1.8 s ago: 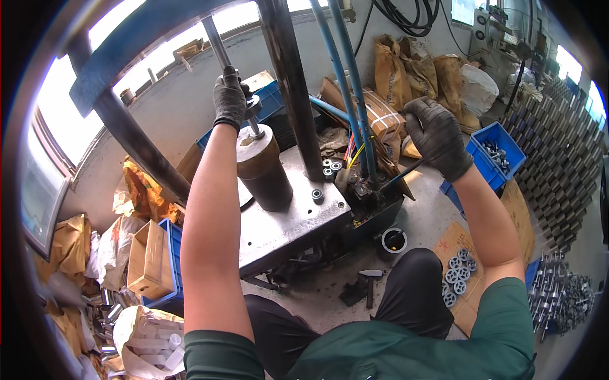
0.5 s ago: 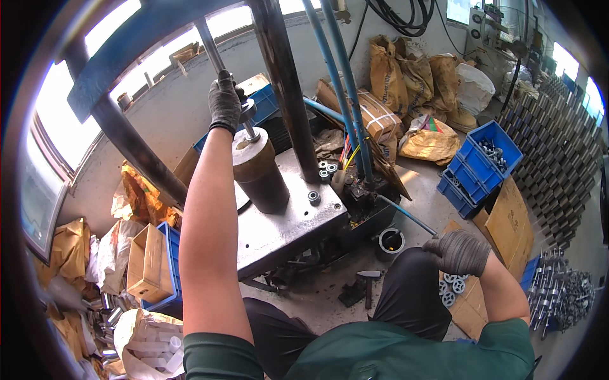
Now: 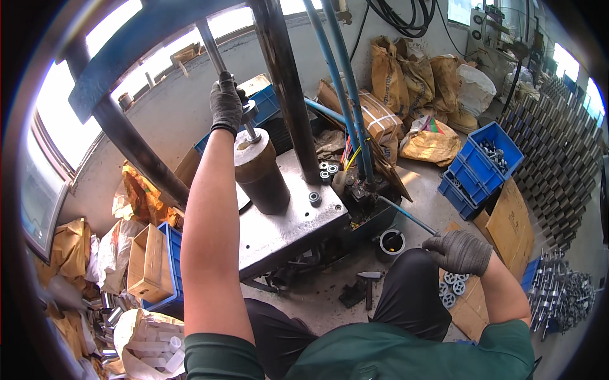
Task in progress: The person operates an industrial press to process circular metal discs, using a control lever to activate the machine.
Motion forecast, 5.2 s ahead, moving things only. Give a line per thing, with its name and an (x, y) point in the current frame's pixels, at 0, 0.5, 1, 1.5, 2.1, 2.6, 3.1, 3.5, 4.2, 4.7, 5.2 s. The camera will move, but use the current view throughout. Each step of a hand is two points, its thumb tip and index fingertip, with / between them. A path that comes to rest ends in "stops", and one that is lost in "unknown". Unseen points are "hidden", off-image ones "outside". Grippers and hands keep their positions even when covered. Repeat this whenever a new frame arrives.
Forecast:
blue control lever with ball knob: (410, 217) (410, 216) (407, 210) (399, 168) (402, 193) (414, 206) stops
steel shaft with fitted rotor and bearing: (243, 107) (243, 108) (243, 108) (242, 111) (303, 249) (320, 266) (366, 296) (490, 331) outside hidden hidden
steel sleeve tube: (211, 47) (212, 47) (212, 48) (209, 56) (271, 216) (260, 218) (315, 223) (261, 222) stops
left hand: (224, 71)/(234, 83) (224, 72)/(235, 84) (225, 71)/(235, 85) (224, 78)/(234, 91) (264, 226)/(279, 230) (295, 242)/(303, 251) (334, 259)/(339, 253) (339, 266)/(342, 263) (331, 284)/(334, 280) (288, 264)/(292, 261) outside
right hand: (434, 260)/(428, 250) (434, 259)/(428, 249) (436, 235)/(430, 225) (399, 104)/(404, 105) (427, 160)/(428, 156) (389, 246)/(386, 242) (385, 290)/(374, 293) (496, 338)/(497, 330) outside (469, 319)/(468, 319) (388, 223)/(390, 223)

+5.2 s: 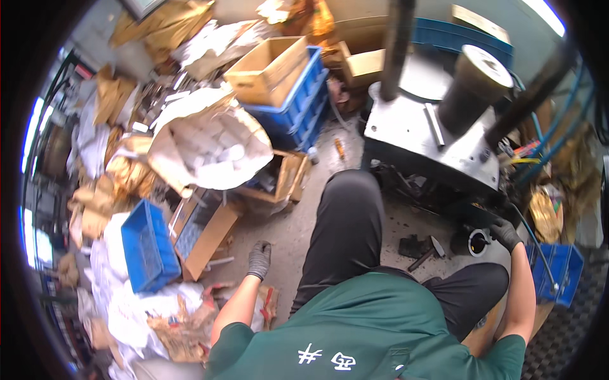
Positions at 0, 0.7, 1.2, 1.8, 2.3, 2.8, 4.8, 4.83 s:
plain steel shaft: hidden hidden hidden hidden (333, 144) (457, 148) (438, 347) (436, 347)
small ball bearing: (486, 154) (486, 154) (486, 154) (486, 154) (486, 154) (486, 154) (438, 347) (436, 348)
left hand: (268, 245)/(268, 244) (241, 312)/(238, 312) (245, 304)/(243, 304) (233, 290)/(236, 288) (335, 185)/(348, 173) (445, 181)/(447, 177) (410, 221)/(417, 218) (409, 220)/(415, 218)
right hand: (492, 228)/(491, 230) (486, 231)/(486, 230) (493, 232)/(492, 235) (475, 215)/(474, 211) (484, 157)/(488, 154) (482, 155)/(484, 154) (450, 347)/(444, 347) (446, 348)/(440, 348)

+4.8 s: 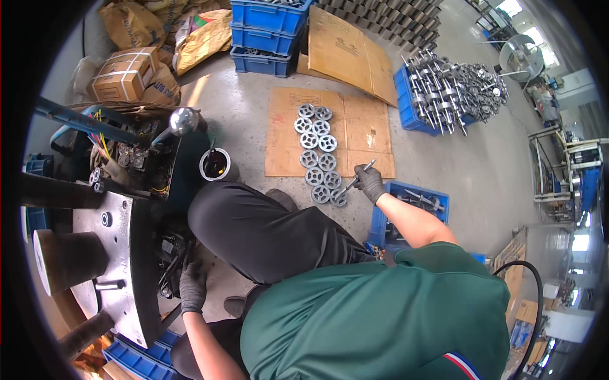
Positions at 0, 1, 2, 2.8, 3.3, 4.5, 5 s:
blue control lever with ball knob: (167, 133) (167, 133) (167, 133) (167, 133) (167, 133) (156, 144) (150, 148)
steel sleeve tube: (109, 285) (109, 285) (109, 285) (109, 285) (109, 285) (106, 288) (86, 284)
plain steel shaft: (354, 180) (348, 199) (332, 199) (348, 166) (200, 166) (137, 279) (128, 281)
small ball bearing: (355, 180) (351, 199) (332, 200) (348, 162) (198, 174) (124, 286) (113, 286)
perforated circular metal disc: (339, 199) (339, 199) (327, 199) (348, 199) (251, 220) (179, 267) (168, 270)
left hand: (203, 272)/(199, 261) (205, 282)/(201, 275) (207, 286)/(203, 281) (207, 273)/(202, 267) (190, 265)/(176, 250) (153, 269)/(161, 260) (149, 267)/(148, 269)
right hand: (355, 166)/(355, 173) (344, 205)/(345, 191) (325, 202)/(326, 188) (346, 192)/(343, 183) (230, 222)/(197, 180) (179, 135)/(161, 115) (172, 128)/(169, 121)

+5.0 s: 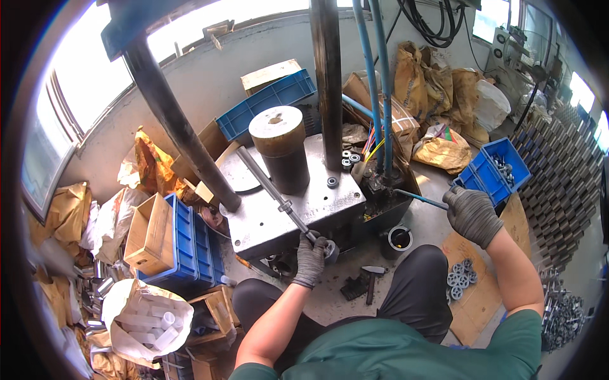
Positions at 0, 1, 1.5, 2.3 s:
blue control lever with ball knob: (423, 199) (425, 197) (421, 197) (425, 213)
steel sleeve tube: (259, 174) (235, 32) (243, 29) (246, 30)
plain steel shaft: (296, 219) (256, 76) stops
small ball bearing: (285, 206) (251, 59) (253, 58) (257, 59)
perforated circular metal disc: (328, 251) (267, 113) (274, 117) (275, 117)
left hand: (323, 235)/(319, 234) (274, 98)/(270, 98) stops
right hand: (453, 209)/(452, 203) (443, 210)/(444, 201) (443, 226)/(438, 214) (445, 254)/(444, 250)

